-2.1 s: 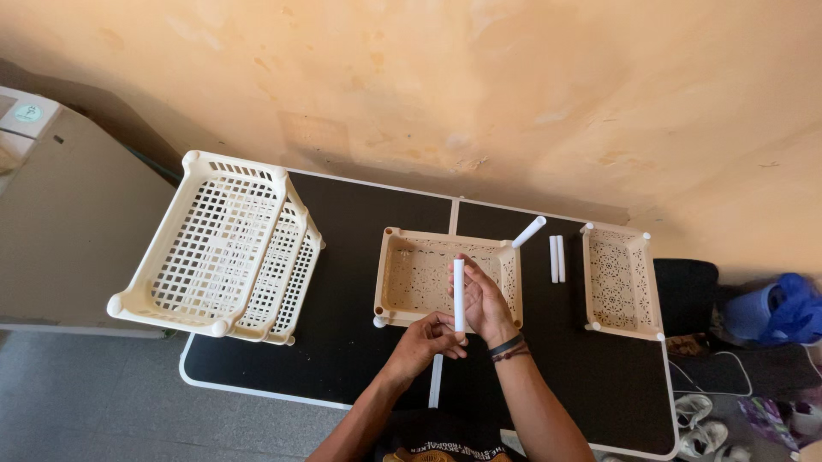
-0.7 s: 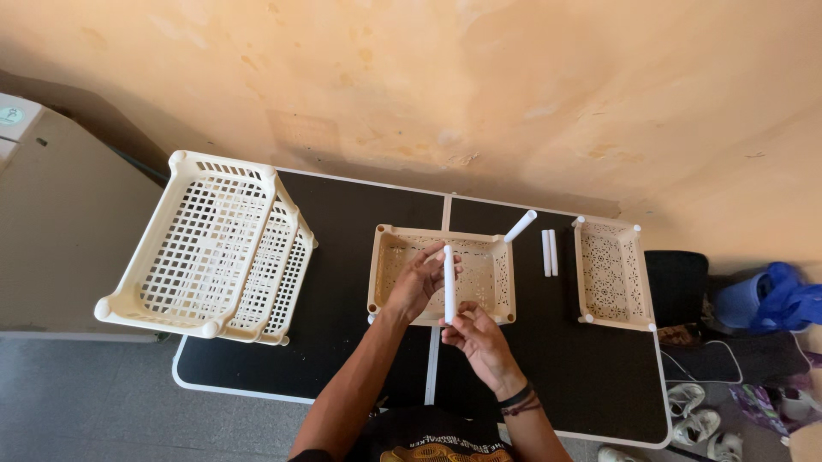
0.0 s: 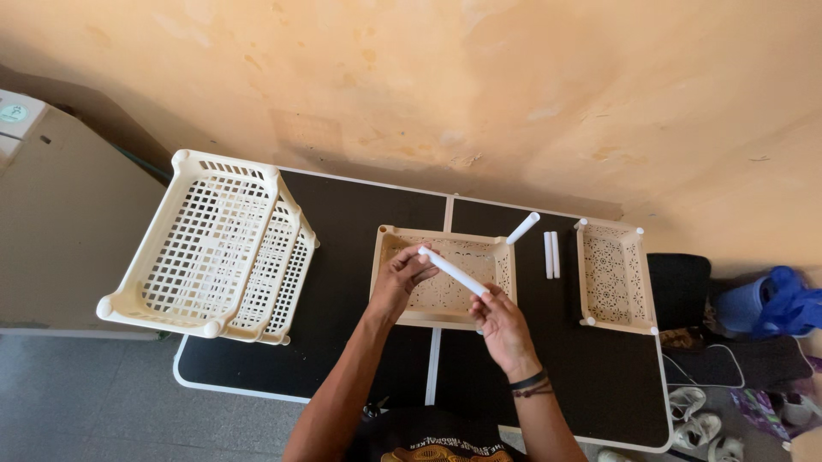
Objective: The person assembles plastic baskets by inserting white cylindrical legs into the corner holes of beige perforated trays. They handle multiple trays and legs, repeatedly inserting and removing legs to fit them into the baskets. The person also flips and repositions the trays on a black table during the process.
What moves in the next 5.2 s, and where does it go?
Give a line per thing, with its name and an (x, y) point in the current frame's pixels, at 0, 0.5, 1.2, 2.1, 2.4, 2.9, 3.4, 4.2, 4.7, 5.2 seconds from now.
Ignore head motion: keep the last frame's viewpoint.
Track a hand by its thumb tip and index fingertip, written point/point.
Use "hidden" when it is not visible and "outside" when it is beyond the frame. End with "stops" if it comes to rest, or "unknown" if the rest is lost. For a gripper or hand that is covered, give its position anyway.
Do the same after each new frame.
white cylindrical leg: (453, 272) (451, 268) (501, 282) (643, 314) (614, 303) (579, 296) (567, 292) (565, 291) (572, 290) (569, 296)
left hand: (425, 258)/(431, 246) (420, 269)/(423, 256) (467, 285)/(473, 277) (627, 339)/(620, 333) (612, 334)/(602, 325) (583, 316)/(574, 315) (573, 310)/(564, 309) (574, 309)/(557, 304) (574, 306)/(556, 303) (624, 286)/(612, 262)
right hand: (484, 296)/(481, 289) (489, 280)/(483, 272) (542, 287)/(532, 278) (658, 290)/(641, 282) (616, 281)/(608, 275) (577, 282)/(584, 270) (560, 285)/(570, 277) (557, 286)/(570, 280) (566, 283)/(577, 275) (619, 284)/(633, 260)

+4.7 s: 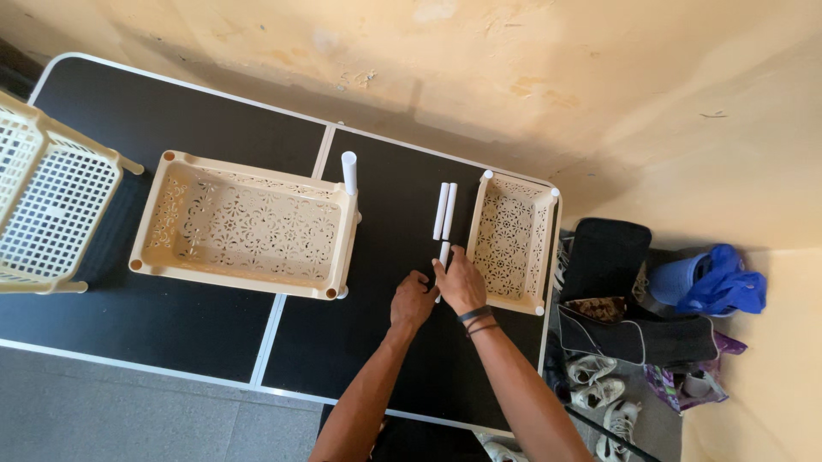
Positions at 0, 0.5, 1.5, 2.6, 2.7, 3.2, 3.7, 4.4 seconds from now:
white cylindrical leg: (441, 268) (435, 275) (423, 290) stops
white cylindrical leg: (349, 172) (349, 172) (349, 172) (349, 172) (353, 204) (361, 206) (354, 199) (303, 240)
left hand: (440, 287)/(425, 279) (467, 284)/(461, 249) (271, 267)/(270, 227) (338, 228)/(350, 202) (339, 229)/(350, 205) (342, 218)/(351, 213) (324, 217)/(340, 207) (299, 228)/(327, 220)
right hand: (434, 259)/(454, 249) (470, 278)/(495, 248) (300, 270)/(331, 239) (337, 220)/(347, 205) (336, 221)/(346, 207) (339, 223)/(347, 211) (338, 217)/(354, 207) (283, 275)/(298, 252)

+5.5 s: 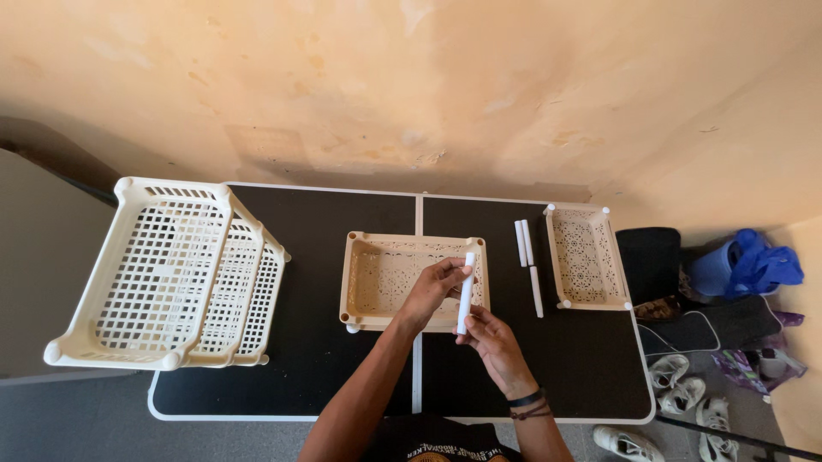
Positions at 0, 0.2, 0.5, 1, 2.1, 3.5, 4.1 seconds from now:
white cylindrical leg: (465, 294) (457, 292) (459, 288) (439, 295) (435, 289) (428, 289) (432, 295)
left hand: (467, 269)/(473, 267) (459, 267)/(465, 261) (458, 299)/(466, 283) (422, 311)/(425, 303) (405, 302)/(406, 291) (402, 265)/(404, 255) (434, 254)/(433, 250)
right hand: (470, 320)/(458, 312) (463, 319)/(447, 316) (463, 301)/(443, 297) (449, 275)/(438, 253) (468, 288)/(462, 276) (457, 313)/(454, 305) (441, 323)/(436, 313)

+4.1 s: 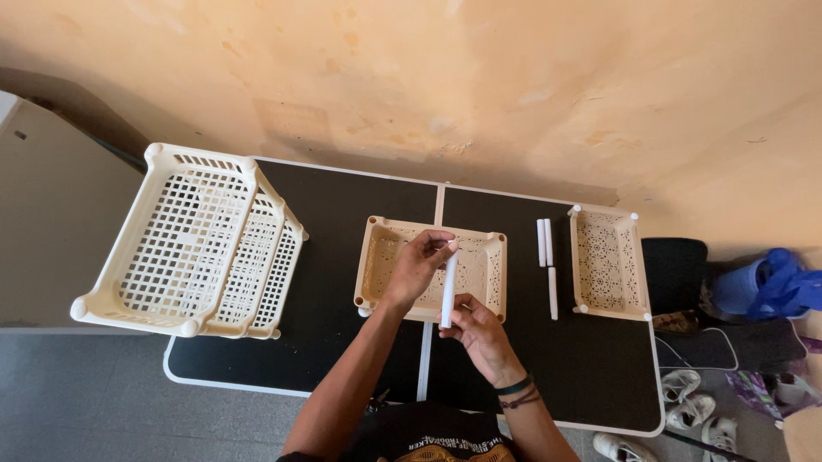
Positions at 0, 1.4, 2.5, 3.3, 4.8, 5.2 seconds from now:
white cylindrical leg: (450, 285) (470, 291) (448, 289) (461, 278) (598, 281) (572, 289)
left hand: (454, 245)/(453, 240) (467, 346)/(475, 334) (413, 293)/(411, 279) (453, 262)/(447, 240) (623, 291)/(607, 272) (587, 291)/(575, 275)
right hand: (455, 315)/(450, 304) (477, 263)/(453, 254) (483, 301)/(482, 289) (479, 311)/(480, 306) (622, 305)/(618, 291) (589, 302)/(591, 286)

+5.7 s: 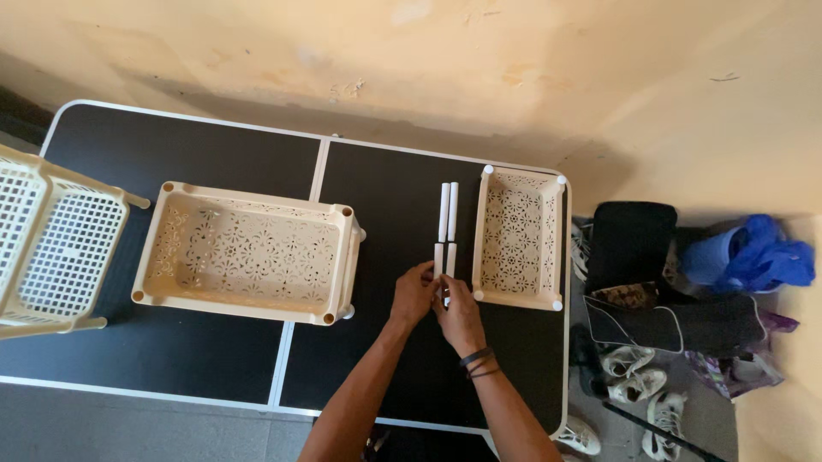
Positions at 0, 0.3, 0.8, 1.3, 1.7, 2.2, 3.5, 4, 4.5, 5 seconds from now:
beige perforated tray: (247, 253) (247, 253) (247, 253) (247, 253) (247, 253) (247, 253) (247, 253) (264, 266) stops
left hand: (439, 280)/(432, 261) (438, 280)/(434, 263) (436, 282)/(434, 264) (438, 277)/(433, 263) (448, 290)/(442, 266) (437, 320)/(428, 280) (156, 248)/(154, 219) (180, 219)/(171, 184) (169, 212)/(168, 195) (154, 215)/(151, 196)
right hand: (433, 297)/(443, 274) (434, 302)/(440, 275) (435, 304)/(440, 276) (438, 303)/(444, 273) (452, 305)/(473, 271) (443, 330)/(476, 288) (249, 279)/(275, 238) (328, 247)/(351, 210) (336, 239)/(349, 224) (336, 242)/(358, 224)

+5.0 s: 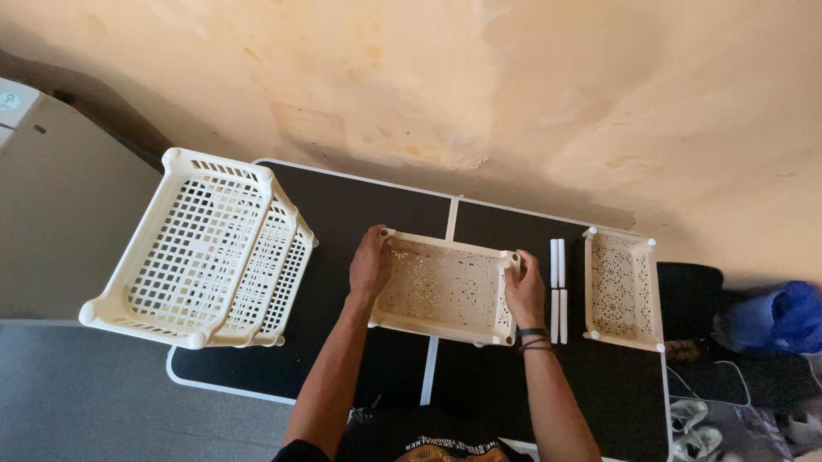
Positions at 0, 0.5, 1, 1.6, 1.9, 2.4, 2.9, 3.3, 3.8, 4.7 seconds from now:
left hand: (388, 240)/(382, 227) (380, 296)/(371, 297) (375, 295)/(368, 302) (376, 302)/(365, 299) (368, 321)/(362, 306) (370, 322)/(362, 307) (378, 303)/(367, 291) (375, 278)/(384, 283) (378, 273)/(385, 279) (374, 267)/(373, 266)
right hand: (507, 265)/(519, 253) (502, 319)/(508, 324) (503, 313)/(513, 318) (506, 320)/(511, 313) (496, 347)/(503, 324) (502, 347)/(503, 333) (518, 349)/(529, 326) (501, 310)/(494, 321) (503, 312)/(498, 317) (499, 334)/(511, 309)

